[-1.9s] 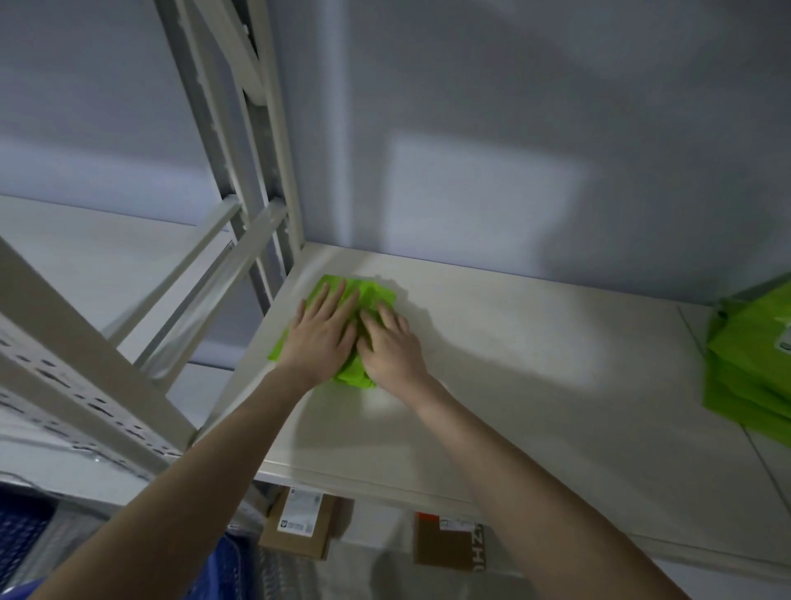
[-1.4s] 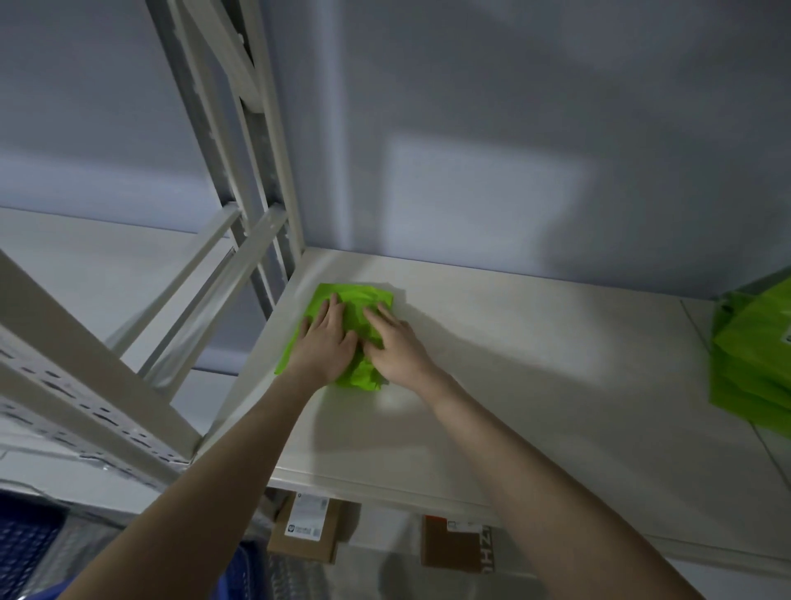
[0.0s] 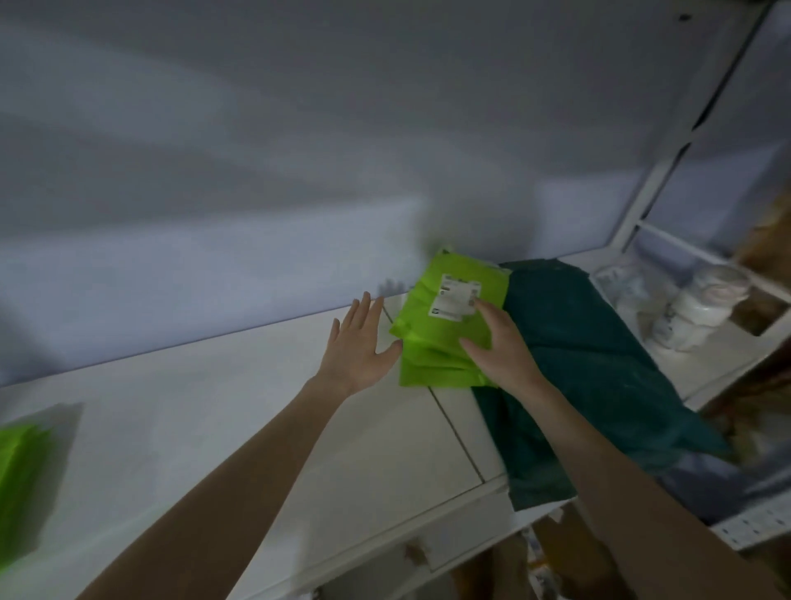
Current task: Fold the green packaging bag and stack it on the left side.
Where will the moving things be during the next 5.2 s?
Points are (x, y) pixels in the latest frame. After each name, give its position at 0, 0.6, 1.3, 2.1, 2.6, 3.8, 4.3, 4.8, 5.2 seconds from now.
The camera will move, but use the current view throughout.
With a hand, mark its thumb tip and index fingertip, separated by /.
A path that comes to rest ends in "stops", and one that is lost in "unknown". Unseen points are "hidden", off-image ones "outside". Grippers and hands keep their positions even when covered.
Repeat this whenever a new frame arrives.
green mailer bag with white labels: (452, 303) (448, 308) (412, 293) (266, 414) (266, 412) (272, 411) (274, 428) (283, 437) (288, 438)
left hand: (399, 337)/(377, 293) (439, 333)/(403, 305) (378, 296)/(387, 310) (183, 438)/(192, 470) (173, 464)/(189, 482) (217, 447)/(226, 424) (231, 490)/(232, 437) (194, 396)/(196, 390) (195, 408)/(210, 378)
right hand: (459, 337)/(473, 298) (477, 326)/(487, 305) (447, 314)/(460, 285) (289, 428)/(300, 403) (204, 530)/(223, 486) (256, 446)/(274, 410) (252, 478)/(280, 429) (302, 374)/(301, 367) (306, 381)/(298, 360)

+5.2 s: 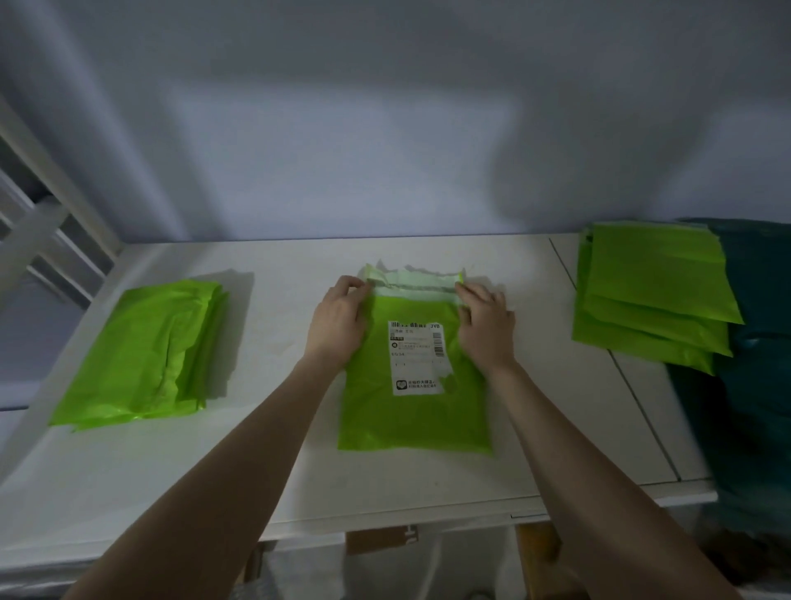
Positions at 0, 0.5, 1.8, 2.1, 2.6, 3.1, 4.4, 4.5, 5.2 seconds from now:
green mailer bag with white labels: (415, 358) (416, 356) (418, 353) (418, 355) (418, 342) (420, 319) (419, 341) stops
left hand: (354, 306)/(369, 280) (412, 317)/(417, 280) (422, 390)/(413, 338) (372, 331)/(360, 301) (361, 327)/(359, 322) (342, 294)/(364, 310) (363, 315)/(355, 312) (361, 325)/(369, 316) (368, 333)/(371, 307)
right hand: (465, 307)/(457, 283) (417, 317)/(421, 288) (422, 387)/(428, 341) (473, 350)/(476, 323) (467, 343)/(471, 340) (492, 298)/(477, 321) (473, 336)/(488, 319) (475, 346)/(489, 323) (463, 363)/(466, 334)

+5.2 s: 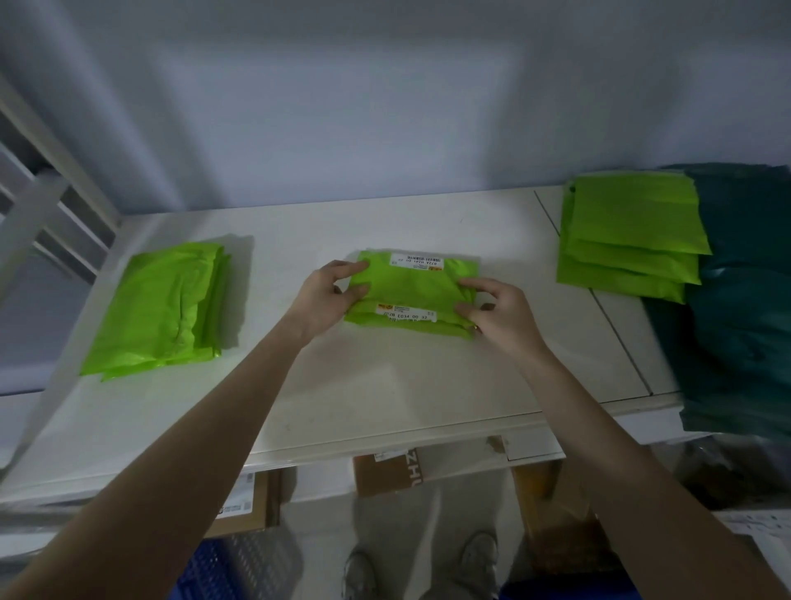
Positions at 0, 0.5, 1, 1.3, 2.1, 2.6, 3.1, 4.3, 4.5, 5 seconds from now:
left hand: (367, 283)/(367, 261) (365, 295)/(368, 269) (364, 303)/(355, 265) (404, 280)/(401, 248) (408, 279)/(389, 250) (347, 332)/(363, 302) (362, 345)/(360, 331) (378, 329)/(373, 307) (371, 328)/(370, 305) (389, 299)/(370, 270)
right hand: (456, 306)/(458, 280) (457, 312)/(457, 285) (467, 311)/(472, 292) (421, 269)/(425, 248) (422, 276)/(420, 258) (372, 339)/(376, 312) (377, 341)/(385, 324) (447, 333)/(460, 298) (464, 334)/(480, 302) (446, 299)/(460, 315)

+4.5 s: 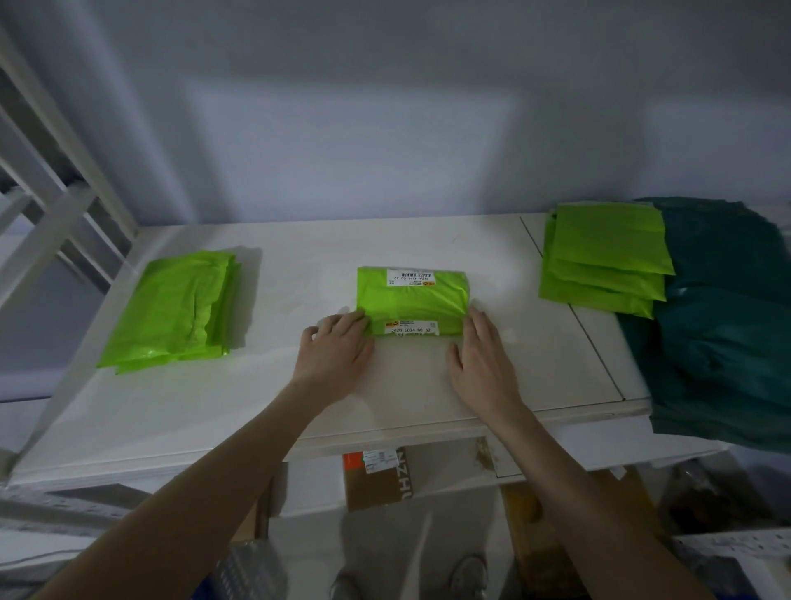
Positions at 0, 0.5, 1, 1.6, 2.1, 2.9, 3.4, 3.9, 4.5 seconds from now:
green mailer bag with white labels: (413, 301) (413, 300) (402, 280) (247, 271) (193, 294) (197, 305) (172, 297) stops
left hand: (370, 333)/(368, 313) (386, 307)/(370, 281) (380, 303)/(347, 270) (204, 243)/(216, 250) (142, 276)/(124, 273) (186, 286)/(187, 255) (244, 237)/(239, 194) (490, 209)/(494, 166) (625, 257)/(624, 211)
right hand: (454, 341)/(469, 312) (438, 307)/(451, 324) (429, 287)/(448, 256) (271, 236)/(297, 210) (203, 277)/(208, 251) (202, 284)/(202, 260) (280, 242)/(284, 204) (557, 215)/(567, 192) (666, 254)/(683, 225)

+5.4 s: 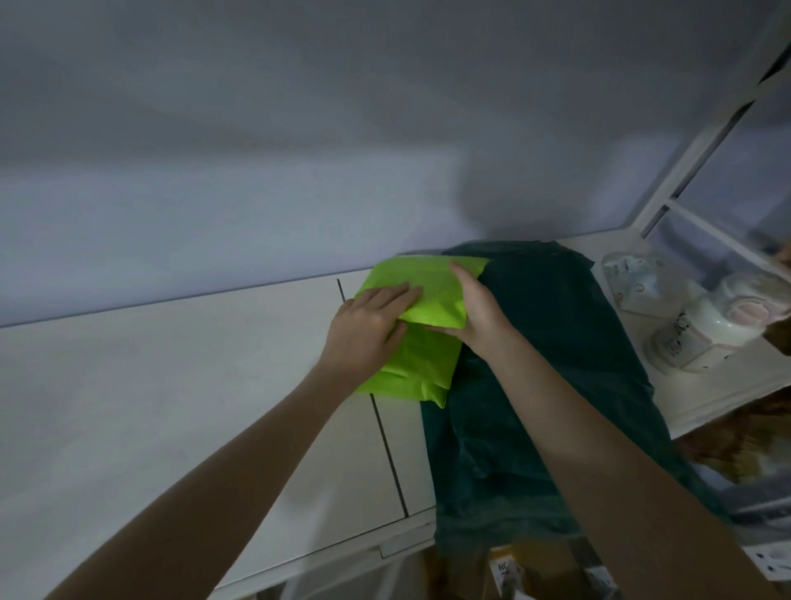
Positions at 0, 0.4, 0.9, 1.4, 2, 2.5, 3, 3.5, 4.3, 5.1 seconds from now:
plain green mailer bag: (421, 291) (368, 296) (224, 360) (201, 428) (213, 414) (218, 416) (228, 419) (222, 421) (217, 399) (223, 413)
left hand: (402, 321)/(416, 291) (294, 286)/(280, 262) (110, 364)/(82, 300) (107, 441)/(103, 397) (146, 461)/(162, 411) (124, 407)/(121, 367) (172, 390)/(162, 348) (114, 389)/(73, 353) (100, 396)/(97, 396) (115, 422)/(123, 388)
right hand: (442, 266)/(429, 274) (369, 292)/(376, 271) (211, 401)/(215, 374) (189, 451)/(214, 395) (158, 458)/(178, 413) (209, 403)/(214, 361) (183, 385)/(191, 347) (223, 380)/(247, 340) (234, 391)/(230, 390) (211, 375)/(243, 366)

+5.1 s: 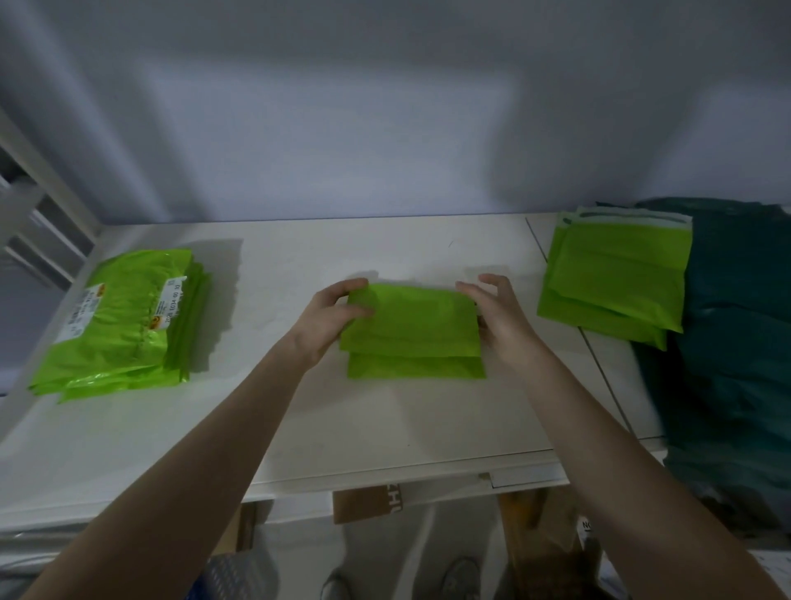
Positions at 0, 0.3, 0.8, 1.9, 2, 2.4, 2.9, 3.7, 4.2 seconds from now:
left hand: (371, 311)/(370, 284) (372, 310)/(373, 277) (370, 319)/(373, 302) (370, 331)/(358, 297) (371, 317)/(359, 284) (404, 313)/(405, 288) (404, 323)/(395, 285) (349, 359)/(369, 325) (365, 374)/(365, 355)
right hand: (453, 284)/(470, 282) (445, 326)/(468, 298) (440, 338)/(465, 308) (452, 349)/(473, 312) (458, 338)/(469, 303) (411, 317)/(414, 289) (416, 327)/(449, 294) (383, 360)/(390, 335) (379, 365)/(385, 356)

